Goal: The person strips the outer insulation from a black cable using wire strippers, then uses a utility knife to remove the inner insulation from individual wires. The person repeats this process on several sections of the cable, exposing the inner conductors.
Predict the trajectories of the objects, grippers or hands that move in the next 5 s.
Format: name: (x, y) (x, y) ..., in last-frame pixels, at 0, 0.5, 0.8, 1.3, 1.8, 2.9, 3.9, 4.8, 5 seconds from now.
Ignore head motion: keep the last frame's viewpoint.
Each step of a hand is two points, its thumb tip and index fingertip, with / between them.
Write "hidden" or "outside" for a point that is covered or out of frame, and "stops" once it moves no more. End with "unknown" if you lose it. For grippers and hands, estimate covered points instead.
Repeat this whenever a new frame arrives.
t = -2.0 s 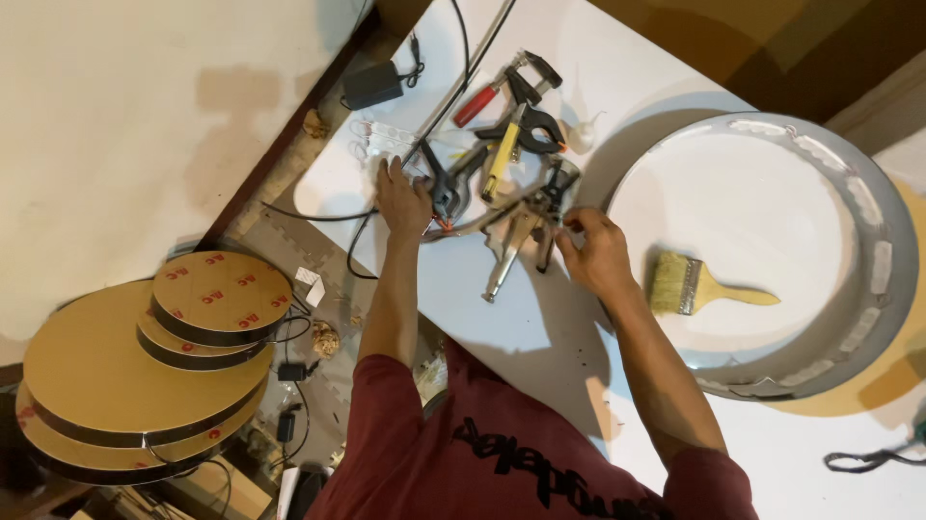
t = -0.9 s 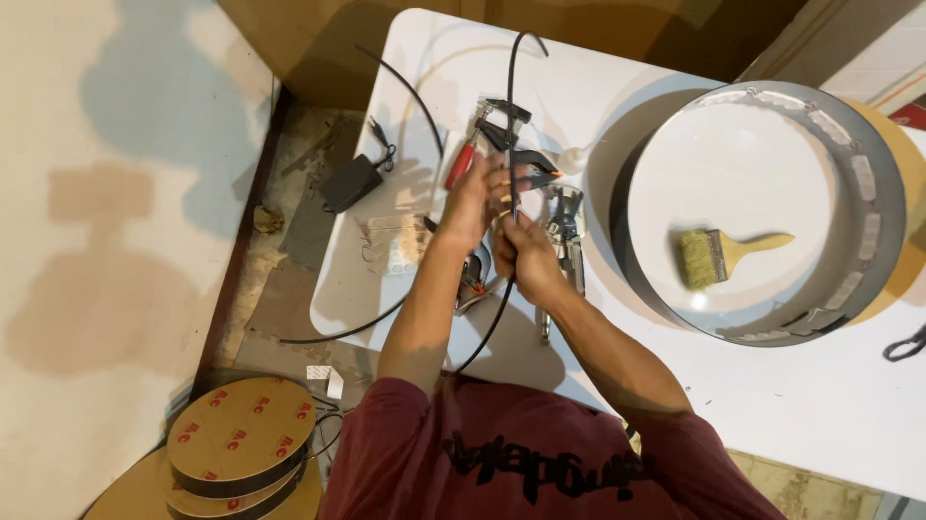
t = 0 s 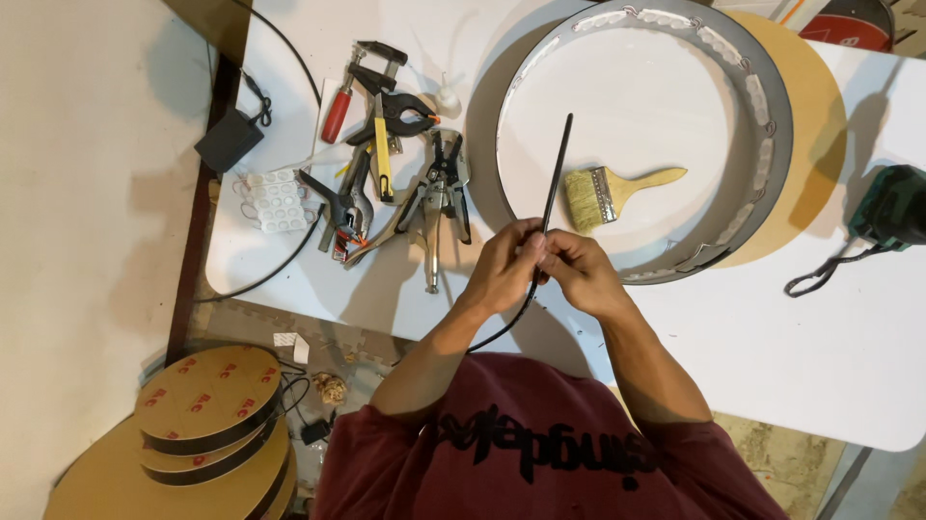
black cable: (540, 257) (425, 214) (396, 275) (407, 223) (451, 174) (539, 235) (541, 225) (544, 219) (547, 218)
black wire strippers: (443, 185) (443, 185) (446, 170) (460, 190) (502, 239) (568, 242) (602, 220) (598, 211) (598, 208)
left hand: (537, 235)/(545, 229) (424, 211)/(428, 199) (405, 188)/(410, 197) (420, 208)/(431, 214) (451, 175)/(458, 171) (549, 235)/(549, 235) (548, 224)/(541, 231) stops
right hand: (531, 251)/(532, 263) (473, 242)/(474, 211) (442, 215)/(444, 193) (467, 182)/(468, 186) (518, 265)/(498, 217) (563, 289)/(559, 223) (600, 265)/(581, 197) (595, 248)/(584, 191) (592, 240)/(584, 194)

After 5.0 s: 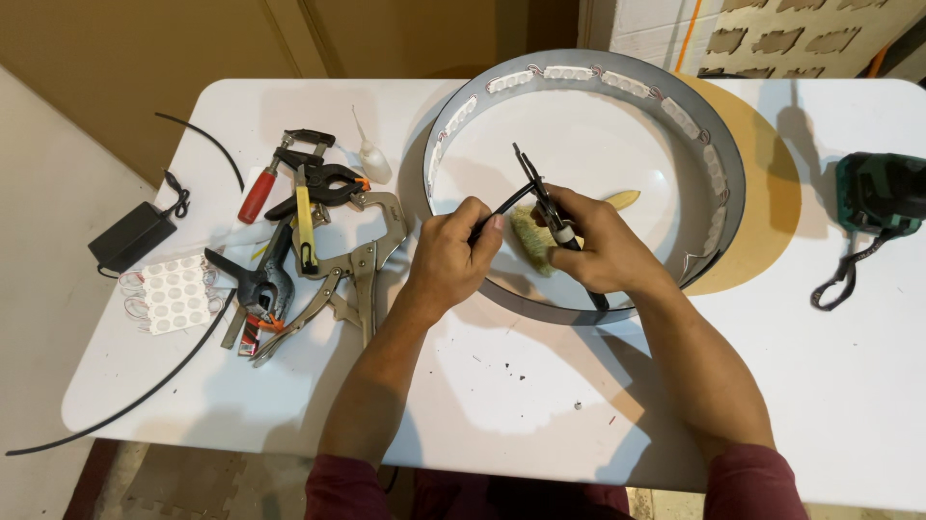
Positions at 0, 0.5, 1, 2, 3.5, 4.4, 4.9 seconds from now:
black wire strippers: (557, 224) (552, 221) (551, 219) (533, 229) (547, 237) (550, 232) (542, 239)
left hand: (495, 213)/(488, 233) (490, 210)/(484, 232) (491, 207)/(504, 193) (502, 217)/(507, 215) (485, 201)/(474, 198) (491, 202)/(487, 202) (497, 210)/(497, 213)
right hand: (558, 253)/(531, 196) (551, 242)/(533, 216) (556, 243)/(537, 208) (544, 257)/(528, 223) (531, 267)/(522, 193) (533, 261)/(523, 202) (524, 272)/(508, 207)

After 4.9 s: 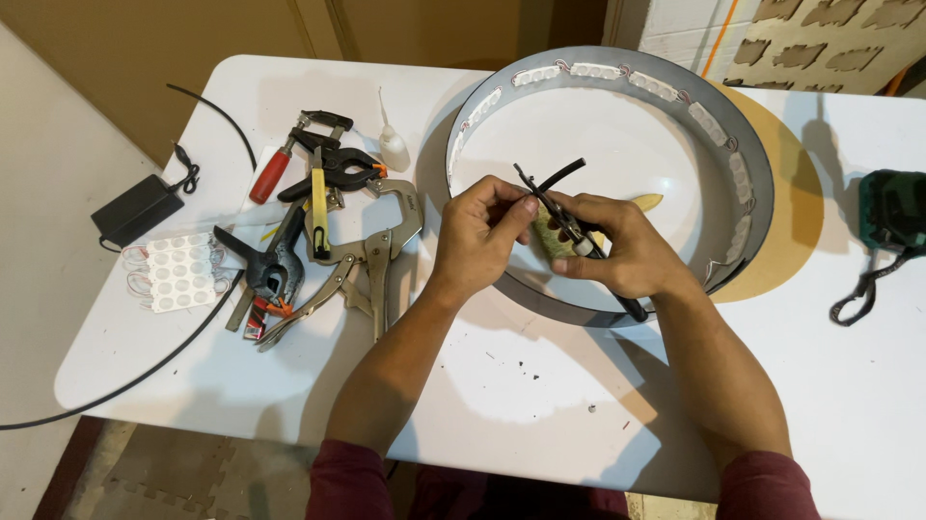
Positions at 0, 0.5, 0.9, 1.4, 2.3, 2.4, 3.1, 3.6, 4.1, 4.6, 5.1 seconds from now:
black cable: (524, 199) (524, 199) (525, 197) (522, 196) (516, 213) (522, 224) (534, 238) (536, 207) (541, 213) (524, 237) (533, 241)
black wire strippers: (573, 235) (559, 237) (558, 236) (547, 236) (551, 227) (557, 229) (557, 225) (557, 224) (566, 281) (569, 256) (576, 210)
left hand: (528, 203)/(528, 206) (522, 210)/(522, 210) (518, 208)/(519, 206) (514, 207)/(519, 202) (525, 210)/(532, 219) (538, 218)/(542, 229) (541, 238)/(537, 250) (529, 217)/(517, 234) (521, 222)/(524, 226) (538, 236)/(532, 249) (552, 234)/(546, 243)
right hand: (552, 268)/(540, 201) (539, 276)/(522, 213) (534, 273)/(521, 218) (535, 267)/(524, 218) (538, 247)/(529, 213) (540, 232)/(535, 206) (528, 231)/(530, 201) (529, 248)/(539, 209) (533, 269)/(541, 271) (533, 281)/(545, 237) (551, 227)/(555, 188)

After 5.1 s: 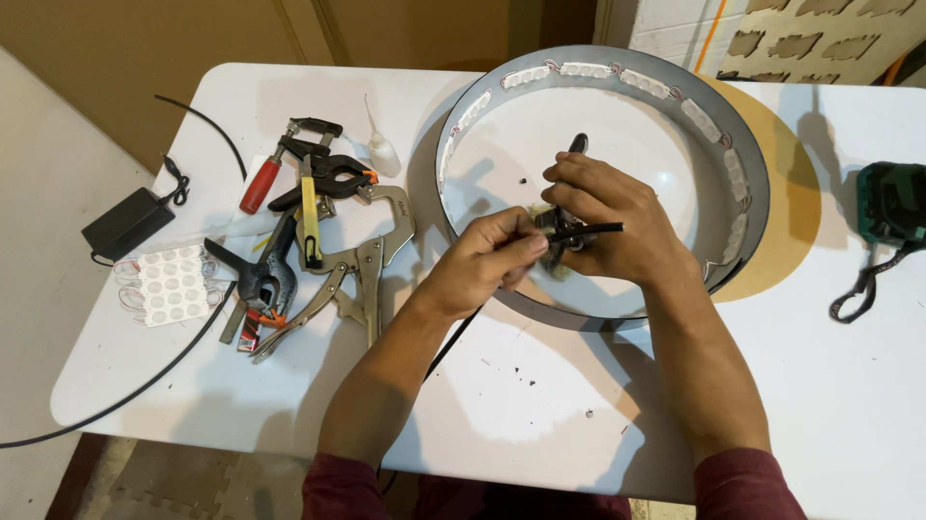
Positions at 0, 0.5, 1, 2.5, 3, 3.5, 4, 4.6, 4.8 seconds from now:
black cable: (524, 248) (510, 219) (528, 241) (506, 225) (506, 223) (508, 223) (506, 230) (533, 276) (491, 250)
black wire strippers: (563, 220) (566, 242) (539, 247) stops
left hand: (543, 240)/(537, 250) (528, 220)/(529, 221) (546, 234)/(559, 246) (558, 237)/(522, 207) (539, 228)/(513, 182) (533, 218)/(524, 210) (529, 223)/(515, 225) (559, 276)/(568, 275) (533, 243)/(544, 242)
right hand: (542, 233)/(544, 195) (557, 254)/(567, 200) (576, 200)/(571, 181) (534, 239)/(550, 252) (537, 225)/(550, 238) (541, 213)/(541, 227) (540, 216)/(540, 229) (571, 229)/(580, 263) (566, 225)/(563, 259)

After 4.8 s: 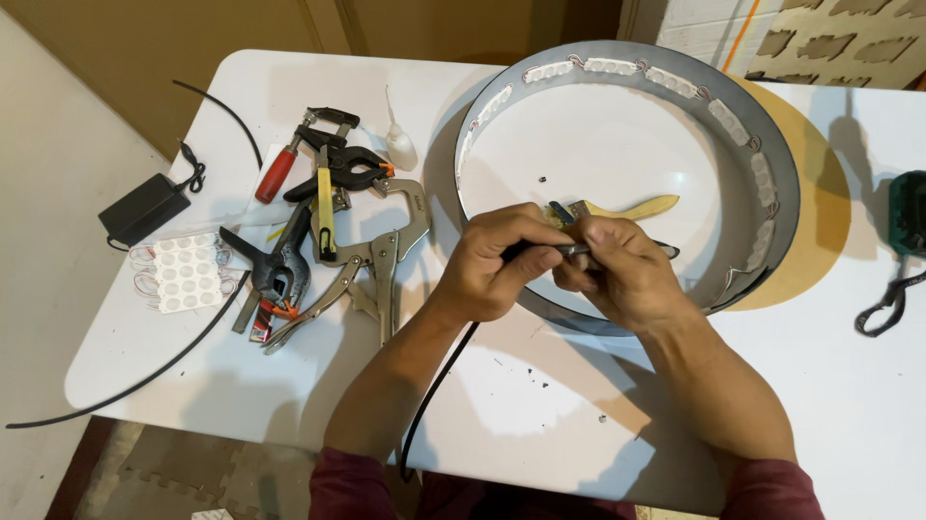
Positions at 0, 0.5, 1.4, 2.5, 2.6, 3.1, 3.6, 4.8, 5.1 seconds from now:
black cable: (512, 253) (515, 243) (510, 256) (534, 248) (532, 249) (518, 254) (511, 257) (488, 303) (481, 303)
left hand: (559, 247)/(569, 247) (555, 224)/(565, 224) (562, 254)/(561, 260) (571, 238)/(565, 223) (570, 241)/(564, 230) (557, 241)/(568, 234) (558, 248)/(568, 248) (557, 230)/(537, 265) (553, 215)/(545, 246)
right hand: (590, 229)/(586, 264) (587, 226)/(581, 212) (581, 282)/(564, 295) (566, 234)/(580, 245) (564, 238)/(577, 244) (582, 234)/(578, 233) (578, 242)/(576, 251) (572, 235)/(572, 262) (569, 214)/(565, 188)

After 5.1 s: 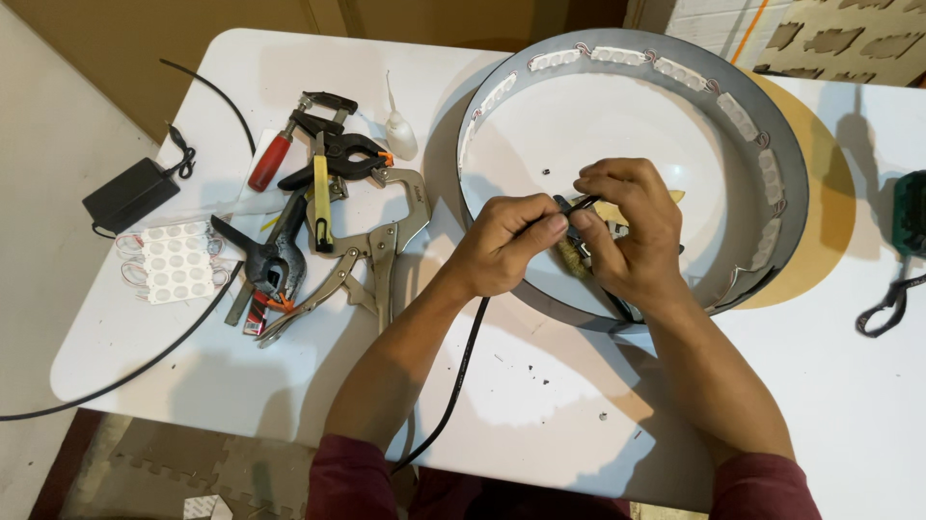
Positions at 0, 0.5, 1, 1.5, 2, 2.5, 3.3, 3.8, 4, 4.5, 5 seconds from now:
black cable: (485, 300) (481, 294) (475, 273) (493, 283) (498, 293) (497, 288) (511, 292) (508, 287) (503, 287) (500, 298) (503, 302)
black wire strippers: (587, 253) (587, 253) (601, 233) (594, 214) (607, 201) (607, 215) (579, 218) (574, 225) (612, 202) (581, 222) (572, 227)
left hand: (562, 211)/(552, 243) (550, 204)/(553, 223) (510, 172)/(521, 186) (529, 185)/(532, 211) (534, 194)/(542, 222) (528, 185)/(540, 209) (541, 193)/(555, 211) (543, 192)/(556, 211) (540, 191)/(549, 214) (549, 200)/(553, 228) (552, 213)/(549, 234)
right hand: (578, 211)/(575, 183) (580, 231)/(610, 137) (606, 288)/(625, 225) (653, 199)/(653, 188) (602, 238)/(625, 197) (607, 242)/(596, 225) (576, 245)/(571, 233) (566, 257)/(541, 209) (602, 221)/(601, 187) (595, 235)/(580, 183) (595, 231)/(572, 193)

